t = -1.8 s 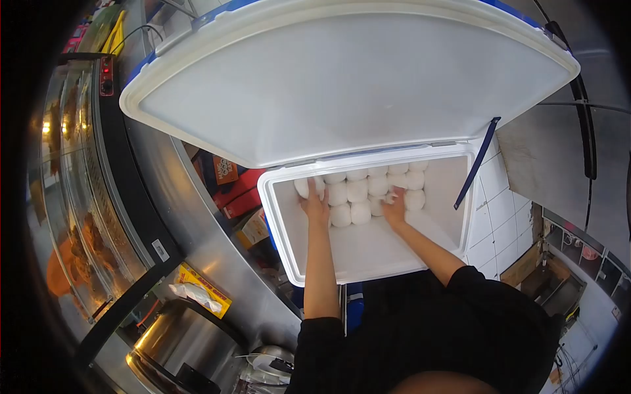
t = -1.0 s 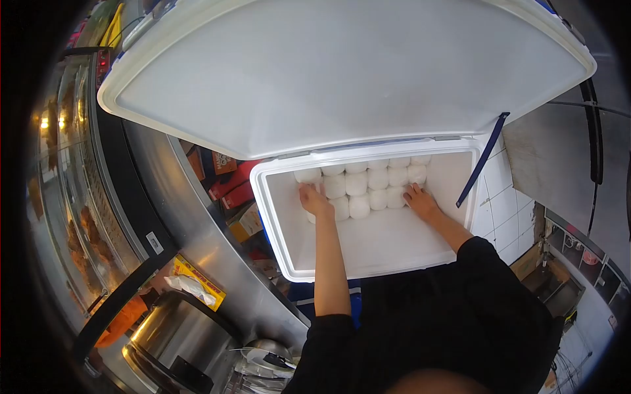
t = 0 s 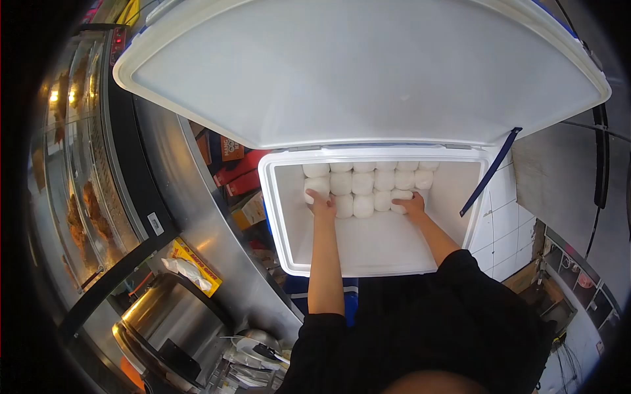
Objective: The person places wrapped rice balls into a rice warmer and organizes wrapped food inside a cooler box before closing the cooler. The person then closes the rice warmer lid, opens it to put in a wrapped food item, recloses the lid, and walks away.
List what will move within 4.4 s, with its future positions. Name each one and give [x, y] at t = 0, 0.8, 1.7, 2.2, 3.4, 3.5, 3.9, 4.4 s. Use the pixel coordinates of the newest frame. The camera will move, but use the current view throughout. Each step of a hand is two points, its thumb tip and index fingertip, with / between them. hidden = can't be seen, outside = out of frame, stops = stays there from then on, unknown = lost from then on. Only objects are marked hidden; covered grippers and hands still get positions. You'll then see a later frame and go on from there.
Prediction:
white wrapped rice ball: [401, 200] [320, 211] stops
white wrapped rice ball: [383, 201] [383, 201] [384, 202] [350, 206] [344, 212] stops
white wrapped rice ball: hidden hidden hidden hidden [362, 189] [347, 184] [336, 190] [337, 188]
white wrapped rice ball: hidden hidden hidden hidden [409, 183] [409, 183] [406, 182] [346, 170]
left hand: [306, 187]/[312, 190] [320, 221]/[313, 209] [342, 223]/[323, 209] [350, 213]/[353, 202] [369, 188]/[355, 180] [359, 185]/[342, 175] [348, 185]/[341, 173] [339, 184]/[326, 169]
right hand: [392, 201]/[405, 194] [316, 219]/[336, 193] [381, 205]/[392, 200] [347, 219]/[357, 198] [373, 204]/[379, 193] [385, 195]/[401, 191] [396, 191]/[410, 172] [341, 175]/[363, 154]

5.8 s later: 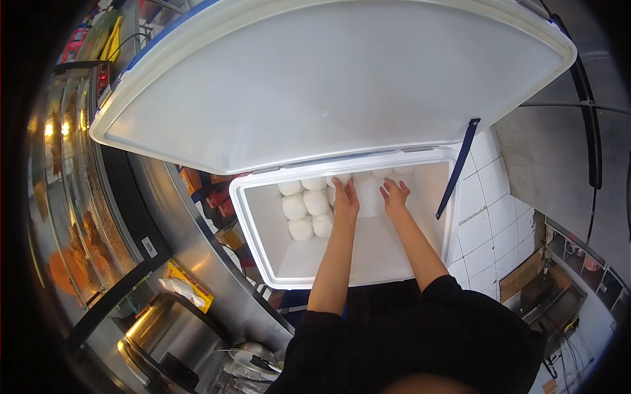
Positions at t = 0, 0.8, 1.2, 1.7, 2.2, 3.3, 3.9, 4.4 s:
blue cooler box with white interior: [345, 220] [345, 245] [348, 286] [344, 234] [344, 203] [363, 250] [337, 243] [296, 255]
blue cooler lid with white underside: [333, 84] [327, 93] [345, 264] [340, 230] [340, 199] [350, 258] [330, 247] [291, 261]
white wrapped rice ball: [340, 180] [335, 195] hidden hidden hidden hidden hidden hidden
left hand: [330, 178]/[343, 177] [292, 295]/[288, 280] [272, 342]/[272, 317] [253, 275]/[254, 259] [252, 232]/[264, 222] [277, 263]/[296, 263] [277, 268]/[290, 266] [241, 282]/[247, 278]

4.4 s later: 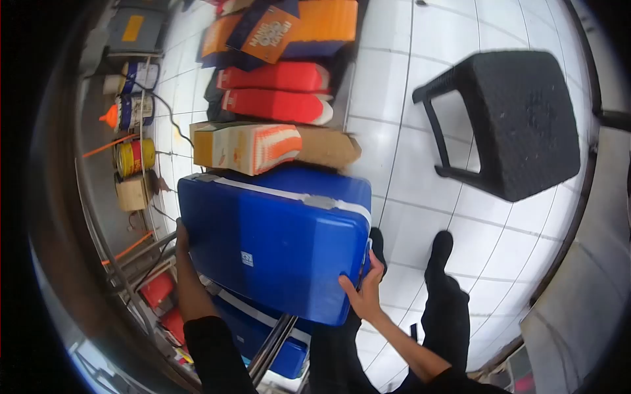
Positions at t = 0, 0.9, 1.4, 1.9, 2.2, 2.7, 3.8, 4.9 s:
blue cooler box with white interior: [281, 241] [249, 242] [276, 289] [276, 289] [276, 289] hidden hidden hidden
blue cooler lid with white underside: [268, 248] [222, 247] [258, 307] [258, 307] [258, 307] hidden hidden hidden
left hand: [179, 214]/[193, 213] [286, 227]/[279, 211] outside/[361, 386] outside outside unknown
right hand: [338, 279]/[373, 254] [284, 290]/[313, 256] [475, 318]/[475, 300] [456, 291]/[454, 281] unknown

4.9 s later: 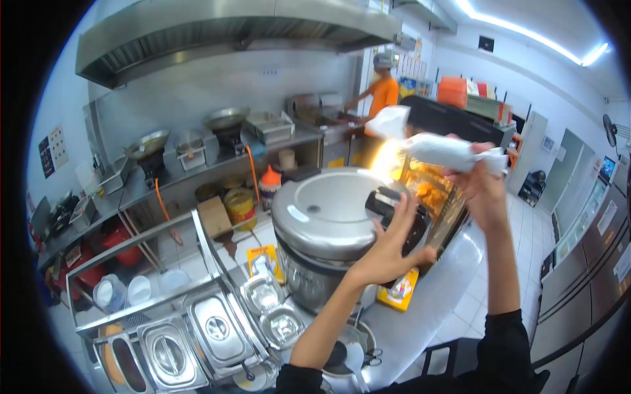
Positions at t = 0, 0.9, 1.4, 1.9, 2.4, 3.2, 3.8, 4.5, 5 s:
long food roll in twisted white paper: [440, 151] [322, 99] [373, 115] [429, 138] [477, 187] hidden hidden hidden hidden
silver rice warmer lid with black handle: [335, 210] [340, 210] [340, 210] [340, 210] [340, 210] [345, 176] [339, 208] stops
left hand: [415, 246]/[414, 197] [262, 122]/[319, 92] unknown
right hand: [482, 159]/[471, 145] [530, 243]/[538, 220] [556, 244]/[562, 229] [487, 203]/[508, 165] [481, 193]/[479, 182] [432, 233]/[427, 218] [456, 287]/[454, 289] outside outside

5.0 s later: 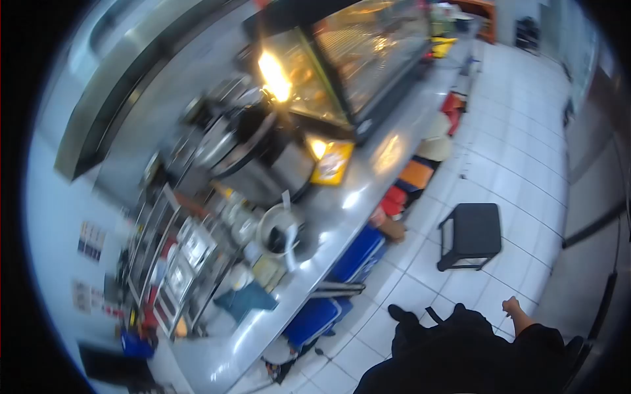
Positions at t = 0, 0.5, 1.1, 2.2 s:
left hand: [380, 360]/[375, 360] [473, 287]/[468, 288] [495, 198]/[490, 206] [503, 101]/[502, 107]
right hand: [502, 302]/[508, 299] [539, 335]/[536, 335] [563, 254]/[561, 259] [534, 87]/[534, 90]

